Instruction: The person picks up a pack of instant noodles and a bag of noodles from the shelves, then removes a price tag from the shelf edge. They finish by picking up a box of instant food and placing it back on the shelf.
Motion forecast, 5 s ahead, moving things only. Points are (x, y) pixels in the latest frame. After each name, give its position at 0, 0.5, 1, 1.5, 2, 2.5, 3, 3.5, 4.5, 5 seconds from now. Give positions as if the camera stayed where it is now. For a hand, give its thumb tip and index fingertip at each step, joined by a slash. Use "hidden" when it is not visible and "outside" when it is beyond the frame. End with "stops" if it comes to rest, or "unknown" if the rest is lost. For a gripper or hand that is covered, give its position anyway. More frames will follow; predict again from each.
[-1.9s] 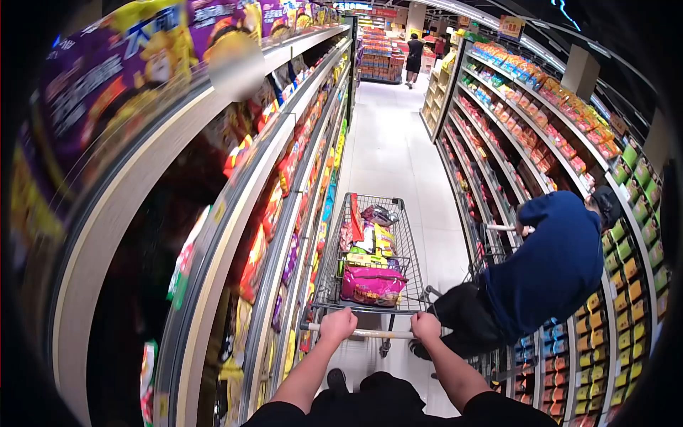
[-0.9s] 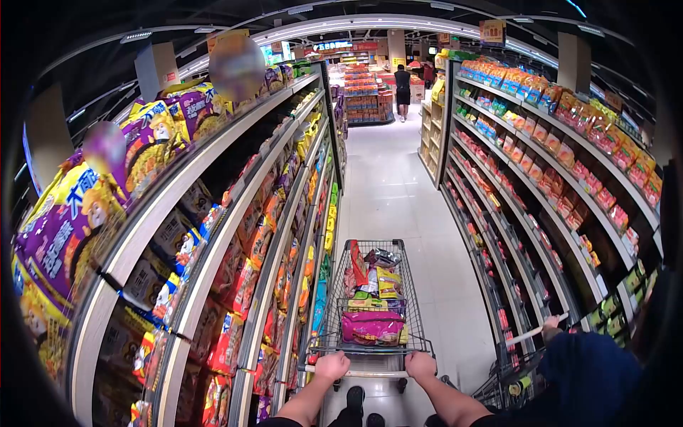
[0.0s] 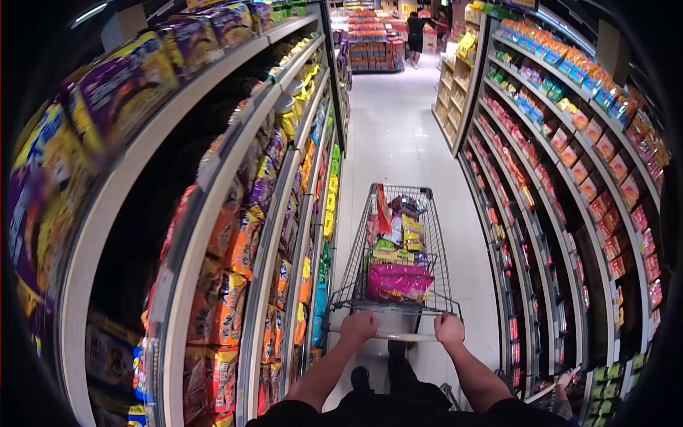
wire shopping cart with groceries: (398, 259) (412, 206) (402, 165) (399, 142) (407, 128) (410, 119) (404, 116) (404, 115) (396, 111) (384, 110)
left hand: (375, 319)/(369, 320) (391, 259)/(385, 263) (386, 204)/(381, 209) (391, 173)/(387, 178) (406, 157)/(403, 162) (423, 145)/(421, 152) (438, 136)/(437, 142) (446, 126)/(447, 131) (427, 109)/(430, 115) (414, 104)/(417, 108)
right hand: (439, 315)/(442, 322) (449, 255)/(451, 261) (436, 204)/(440, 212) (435, 169)/(437, 175) (440, 144)/(443, 149) (441, 128)/(443, 132) (443, 114)/(441, 114) (442, 106)/(441, 107) (403, 96)/(402, 97) (386, 95)/(385, 96)

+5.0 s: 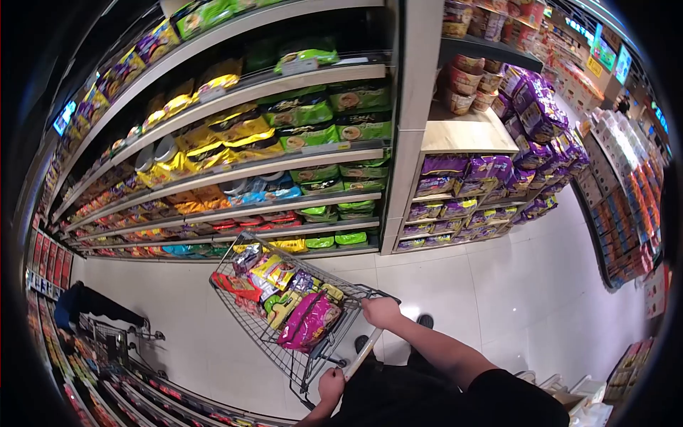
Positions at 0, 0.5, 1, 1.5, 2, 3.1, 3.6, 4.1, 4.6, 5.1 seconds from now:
wire shopping cart with groceries: (292, 304) (289, 303) (304, 291) (312, 286) stops
wrapped bundle of instant noodle cups: (462, 85) (462, 85) (462, 85) (435, 85) (438, 97) (408, 205) (404, 225) (415, 214) (421, 204) (446, 172)
left hand: (339, 370)/(339, 375) (349, 352)/(350, 359) (393, 321)/(387, 336) (393, 310)/(393, 320) (402, 279)/(400, 285) (372, 270)/(382, 242) (383, 291)/(377, 273) (382, 285)/(391, 263) (380, 278)/(387, 261) (395, 241)/(396, 225)
right hand: (366, 309)/(370, 308) (394, 300)/(391, 301) (435, 186)/(431, 184) (427, 68)/(428, 59) (436, 87)/(439, 76) (423, 169)/(403, 147) (409, 161)/(390, 176) (419, 159)/(413, 171) (440, 155)/(419, 158) (495, 165)/(450, 128)

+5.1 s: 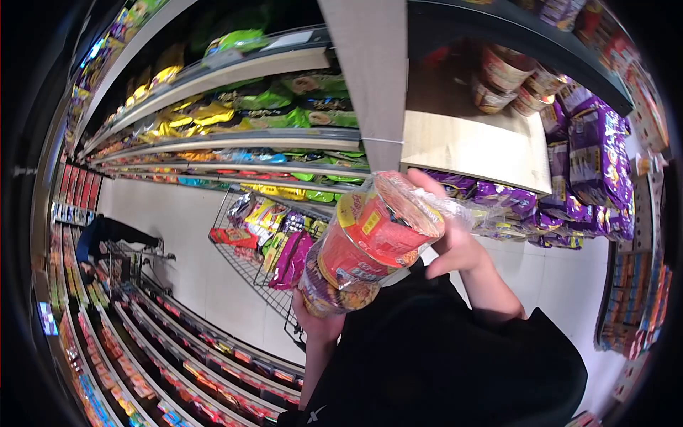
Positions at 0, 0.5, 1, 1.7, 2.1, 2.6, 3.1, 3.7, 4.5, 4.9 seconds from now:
wrapped bundle of instant noodle cups: (365, 243) (444, 215) (478, 185) (463, 101) (456, 95) (445, 73) stops
wrapped bundle of instant noodle cups: (499, 79) (499, 79) (499, 79) (499, 79) (499, 79) (499, 79) (499, 79) (506, 86) (486, 198) (427, 210)
left hand: (293, 288)/(317, 259) (353, 242)/(383, 224) (388, 209)/(416, 198) (382, 237)/(405, 226) (330, 264)/(348, 249) (347, 266)/(359, 256) (383, 256)/(392, 250) (417, 253)/(421, 247) (389, 248)/(394, 231) (381, 275)/(375, 243)
right hand: (428, 279)/(412, 169) (461, 258)/(469, 184) (498, 220)/(506, 168) (455, 110)/(491, 81) (441, 122)/(478, 96) (431, 90)/(466, 67) (491, 104)/(513, 100) (495, 74)/(532, 62) (470, 239)/(510, 185) (418, 260)/(449, 196)

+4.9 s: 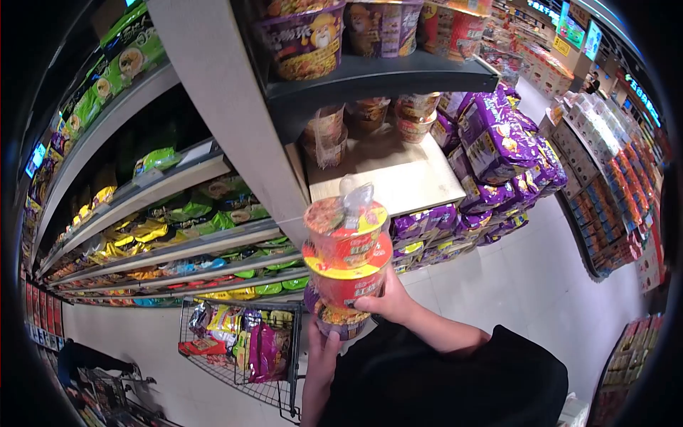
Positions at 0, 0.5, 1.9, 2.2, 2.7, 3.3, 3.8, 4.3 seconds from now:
wire shopping cart with groceries: (245, 346) (245, 346) (248, 346) (248, 348) (236, 346) (217, 341) (208, 339) (202, 339)
wrapped bundle of instant noodle cups: (346, 262) (352, 266) (375, 125) (380, 124) (348, 142) stops
left hand: (334, 331)/(319, 307) (339, 329)/(318, 308) (324, 364)/(319, 372) (325, 364)/(318, 373) (302, 366)/(297, 375) (274, 364)/(270, 376) (264, 359)/(260, 372) (253, 354)/(251, 363)
right hand: (352, 304)/(362, 243) (365, 290)/(359, 250) (370, 141)/(400, 111) (376, 155)/(393, 149) (356, 210)/(357, 195) (239, 277)/(237, 274) (195, 258)/(193, 254) (165, 138)/(177, 131)

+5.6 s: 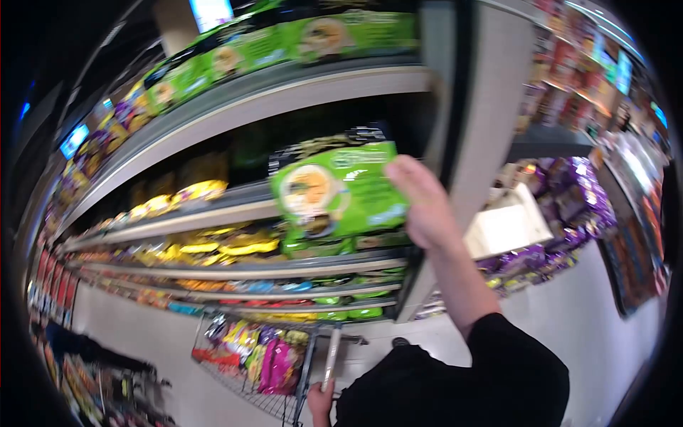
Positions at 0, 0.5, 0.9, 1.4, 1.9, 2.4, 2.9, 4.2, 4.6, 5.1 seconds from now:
wire shopping cart with groceries: (261, 361) (267, 357) (259, 361) (258, 364) (260, 358) (256, 362) (246, 371) (236, 367) (232, 369) (224, 367)
green bag of noodles: (337, 187) (332, 143) (322, 139) (315, 160) stops
left hand: (333, 381)/(323, 388) (333, 380)/(324, 389) (335, 381)/(325, 387) (335, 380)/(327, 387) (335, 381)/(329, 385) (334, 386)/(327, 396) (323, 396)/(316, 403) (301, 401)/(295, 409) (299, 395)/(292, 404) (291, 394)/(288, 401)
right hand: (391, 165)/(383, 172) (367, 117)/(362, 121) (356, 128)/(349, 128) (364, 212)/(359, 208) (363, 344)/(357, 338) (353, 323)/(350, 317) (229, 234)/(228, 225) (371, 364)/(372, 363) (324, 350)/(322, 341) (283, 277)/(284, 290)

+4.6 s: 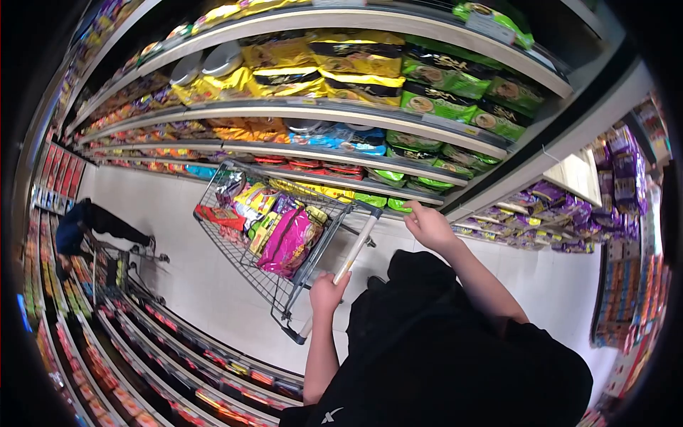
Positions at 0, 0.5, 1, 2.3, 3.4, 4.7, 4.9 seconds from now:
wire shopping cart with groceries: (272, 233) (259, 229) (253, 220) (247, 219) (248, 213) (277, 224) (286, 224)
left hand: (349, 275)/(335, 285) (342, 272)/(331, 281) (334, 267)/(325, 277) (325, 260)/(317, 270) (323, 257)/(315, 269) (332, 259)/(319, 271) (340, 259)/(326, 271)
right hand: (408, 220)/(407, 208) (368, 130)/(363, 145) (376, 126)/(369, 134) (323, 124)/(315, 129) (309, 207)/(310, 209) (445, 278)/(440, 274) (469, 257)/(464, 252)

